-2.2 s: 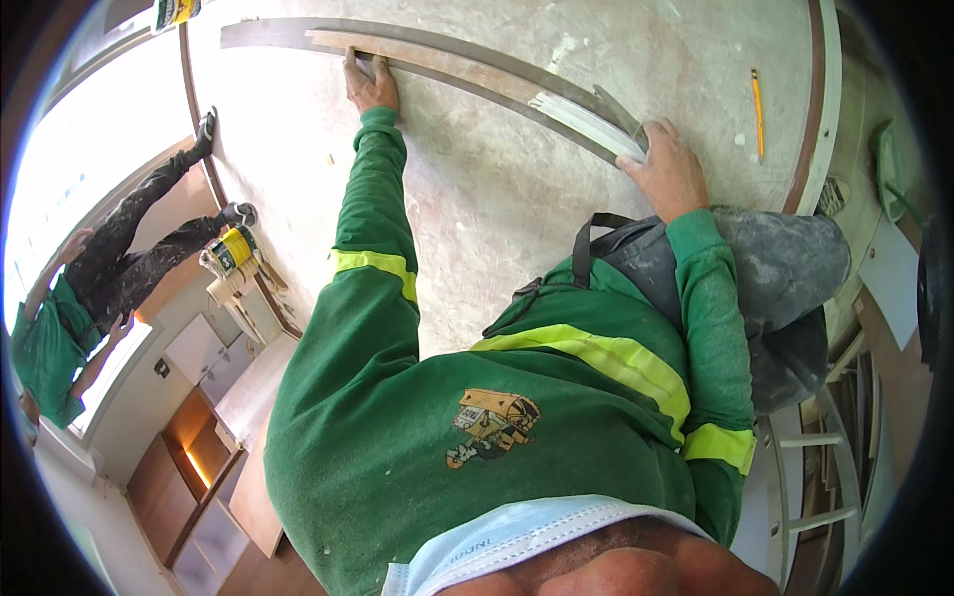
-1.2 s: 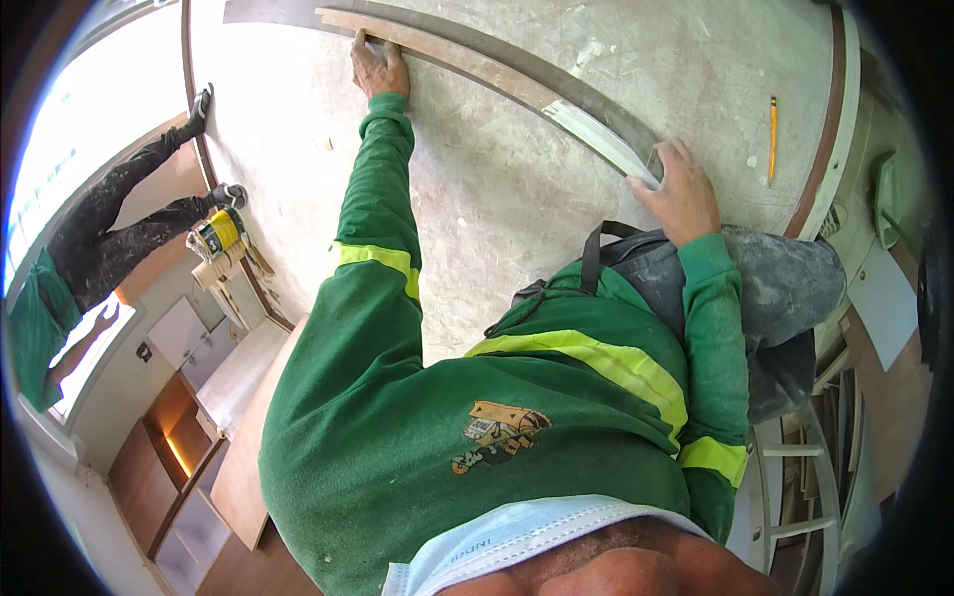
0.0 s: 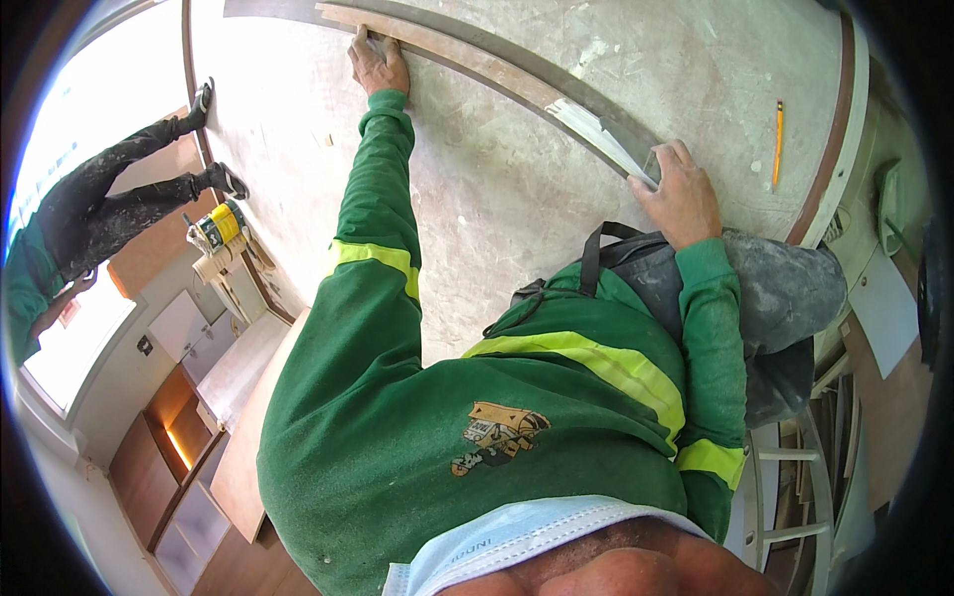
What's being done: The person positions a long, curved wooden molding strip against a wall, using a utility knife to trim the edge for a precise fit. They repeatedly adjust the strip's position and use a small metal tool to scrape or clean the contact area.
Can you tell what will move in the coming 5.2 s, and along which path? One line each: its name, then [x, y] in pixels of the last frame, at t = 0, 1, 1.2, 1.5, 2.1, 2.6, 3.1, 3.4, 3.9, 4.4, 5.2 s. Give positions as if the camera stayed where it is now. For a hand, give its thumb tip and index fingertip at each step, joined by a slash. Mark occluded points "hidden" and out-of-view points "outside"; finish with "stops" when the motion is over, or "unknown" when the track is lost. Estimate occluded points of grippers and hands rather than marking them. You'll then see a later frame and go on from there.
wooden strip with white end: [504, 76] [515, 78] [514, 75] [516, 76] [516, 79] [517, 77] [518, 77] [516, 73] [480, 56] [469, 60] [475, 55]
metal scoring knife: [650, 161] [675, 138] [671, 137] [659, 137] [655, 137] [656, 136] [657, 136] [662, 137] [598, 99] [585, 89] [595, 88]
left hand: [393, 39]/[363, 28] [392, 36]/[362, 25] [392, 36]/[363, 25] [390, 37]/[363, 25] [388, 38]/[359, 26] [387, 37]/[359, 25] [390, 37]/[363, 25] [396, 35]/[369, 26] [395, 33]/[372, 23] [372, 10]/[371, 26] [376, 6]/[371, 21]
right hand: [639, 179]/[659, 153] [648, 183]/[676, 168] [650, 182]/[675, 167] [646, 181]/[669, 168] [646, 185]/[666, 165] [645, 177]/[670, 162] [647, 178]/[670, 160] [650, 172]/[676, 149] [596, 130]/[614, 102] [594, 132]/[611, 111] [596, 130]/[614, 114]

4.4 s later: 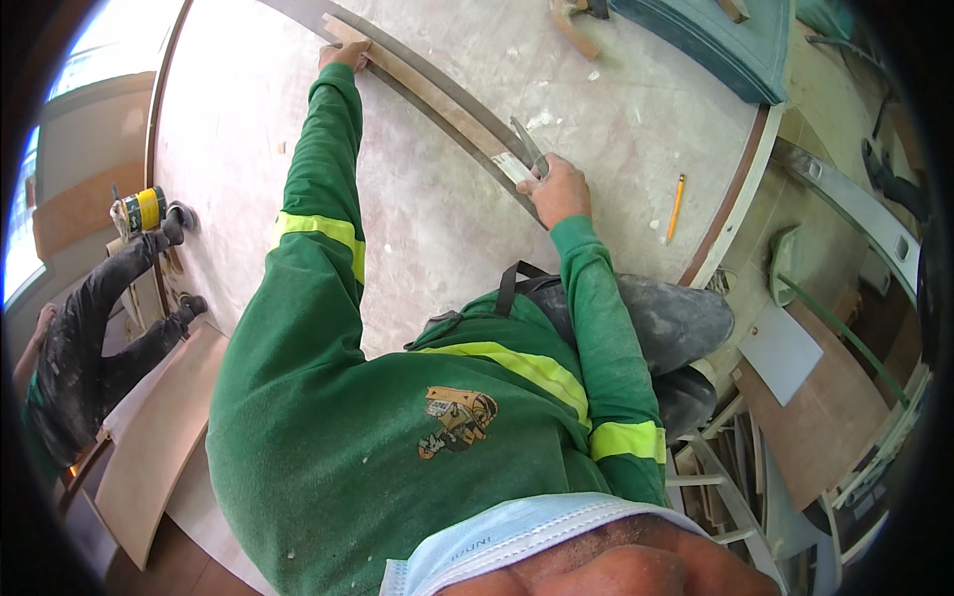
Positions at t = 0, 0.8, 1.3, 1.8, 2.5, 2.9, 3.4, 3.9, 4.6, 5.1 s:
wooden strip with white end: [444, 104] [451, 102] [451, 101] [452, 104] [454, 119] [478, 126] [474, 133] stops
metal scoring knife: [532, 150] [540, 151] [540, 151] [540, 148] [670, 196] [554, 122] [410, 41] [389, 31] [381, 29] [393, 36]
left hand: [376, 34]/[367, 48] [381, 32]/[369, 44] [375, 32]/[356, 40] [431, 87]/[381, 41] [440, 92]/[382, 48] [448, 100]/[388, 47] [453, 107]/[392, 56] [450, 107]/[396, 57] [444, 107]/[431, 77] [447, 113]/[407, 53]
right hand: [531, 187]/[548, 173] [533, 186]/[550, 175] [531, 186]/[549, 177] [530, 182]/[546, 172] [636, 200]/[653, 199] [555, 142]/[562, 137] [415, 47]/[427, 44] [401, 42]/[407, 34] [385, 52]/[399, 40] [401, 48]/[414, 41]

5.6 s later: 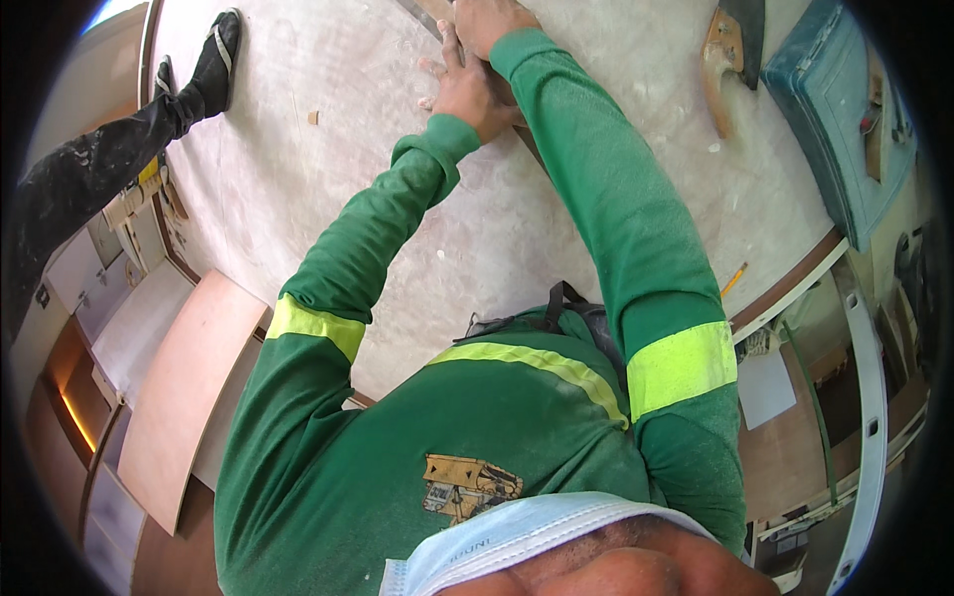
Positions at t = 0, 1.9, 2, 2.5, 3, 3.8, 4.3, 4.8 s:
metal scoring knife: hidden [569, 130] [577, 147] [619, 223] [632, 250] [646, 282] [678, 291] [557, 94]
left hand: [524, 112]/[485, 36] [524, 99]/[447, 15] [520, 97]/[443, 14] unknown
right hand: [462, 12]/outside [578, 161]/[590, 157] [586, 175]/[598, 172] [623, 245]/[632, 240] [636, 269]/[645, 266] [653, 302]/[660, 296] [676, 317]/[687, 313] [579, 128]/[579, 97]

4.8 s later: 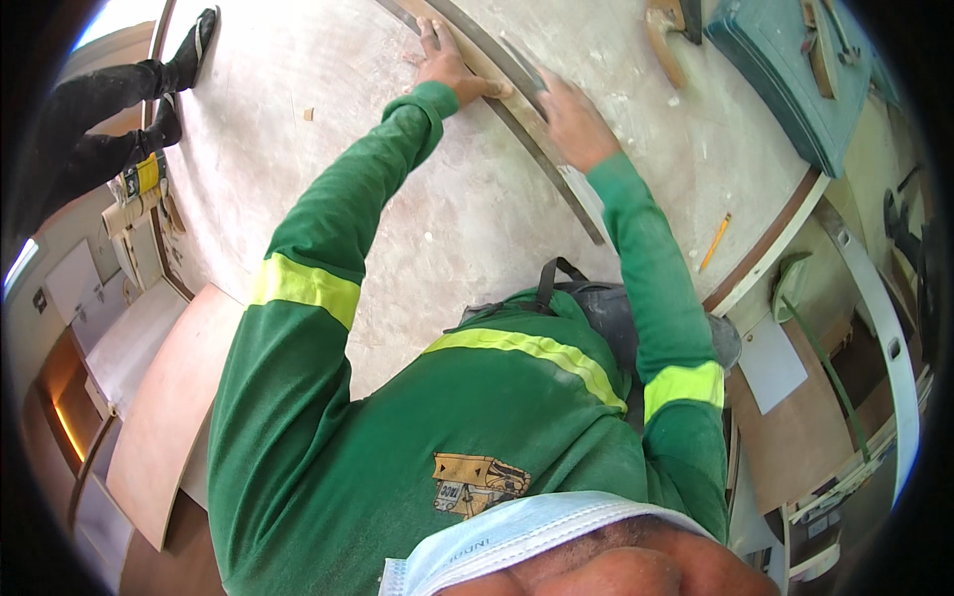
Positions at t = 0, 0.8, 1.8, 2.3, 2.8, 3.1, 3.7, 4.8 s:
metal scoring knife: [529, 70] outside [521, 79] [574, 150] [610, 213] [628, 240] [664, 238] [498, 37]
left hand: [507, 90]/[440, 18] [503, 97]/[450, 22] [504, 90]/[436, 20] [499, 83]/[431, 15] [495, 79]/[426, 14] [491, 74]/[424, 11] [499, 78]/[424, 13] [507, 92]/[441, 22]
right hand: [551, 97]/[549, 72] [450, 14]/outside [534, 97]/[533, 82] [585, 169]/[584, 150] [623, 231]/[623, 210] [638, 256]/[637, 235] [671, 268]/[673, 256] [515, 57]/[512, 34]

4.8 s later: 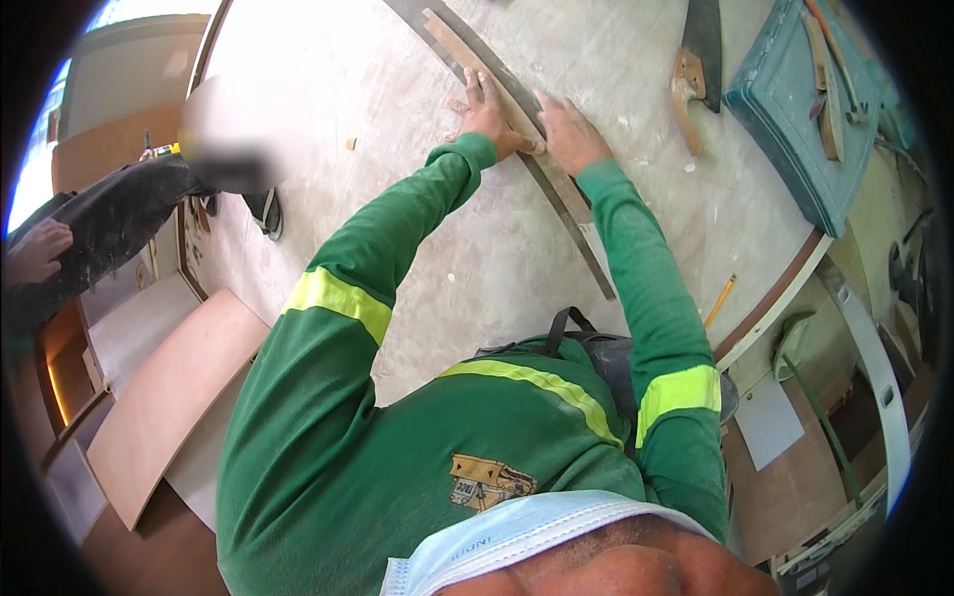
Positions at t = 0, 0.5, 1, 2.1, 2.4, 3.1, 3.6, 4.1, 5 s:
metal scoring knife: [531, 95] [480, 51] [494, 67] [589, 196] [606, 228] [627, 274] [648, 315] [701, 309] [702, 324]
left hand: [534, 149]/[479, 75] [533, 147]/[487, 77] [531, 148]/[480, 78] [533, 142]/[477, 67] [533, 141]/[477, 67] [524, 133]/[466, 63] [527, 132]/[466, 63] stops
right hand: [544, 116]/[543, 93] [496, 70]/[495, 49] [510, 84]/[508, 69] [596, 214]/[597, 195] [613, 247]/[615, 226] [631, 291]/[634, 270] [656, 334]/[659, 315] [696, 325]/[701, 317] [698, 326]/[709, 317]

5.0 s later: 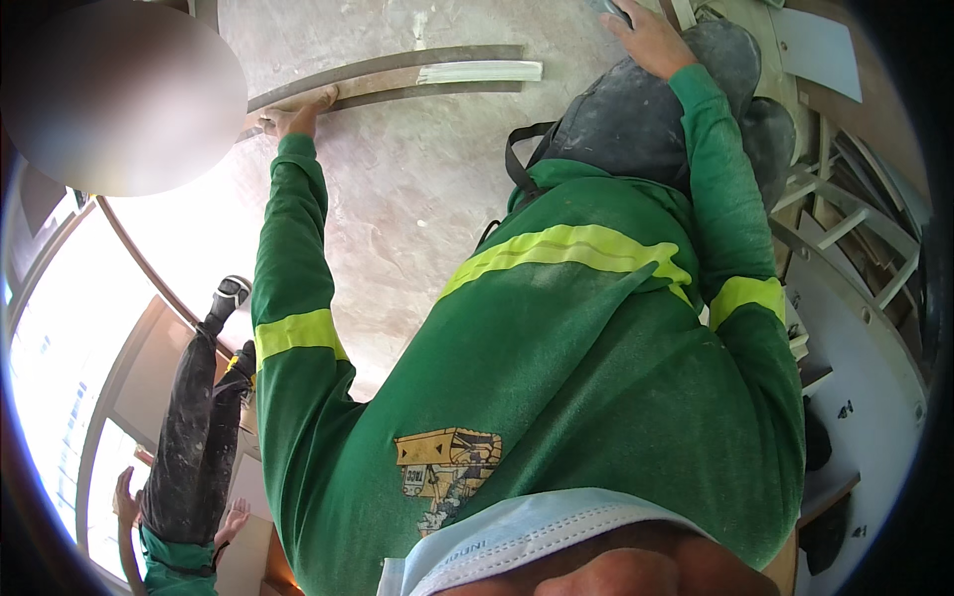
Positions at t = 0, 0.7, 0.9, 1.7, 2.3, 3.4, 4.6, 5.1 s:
metal scoring knife: [616, 12] [581, 19] [582, 18] [590, 19] [342, 59] [252, 103] [473, 64] [560, 69]
left hand: [332, 92]/[261, 116] [331, 92]/[261, 115] [331, 91]/[263, 115] [332, 91]/[266, 114] [341, 91]/[266, 114] [347, 95]/[276, 103] [334, 96]/[264, 114] [326, 96]/[260, 114]
right hand: [611, 17]/[616, 2] [589, 35]/[597, 13] [596, 32]/[600, 12] [598, 35]/[603, 13] [367, 57]/[354, 46] [269, 104]/[263, 92] [499, 71]/[487, 57] [582, 77]/[573, 63]

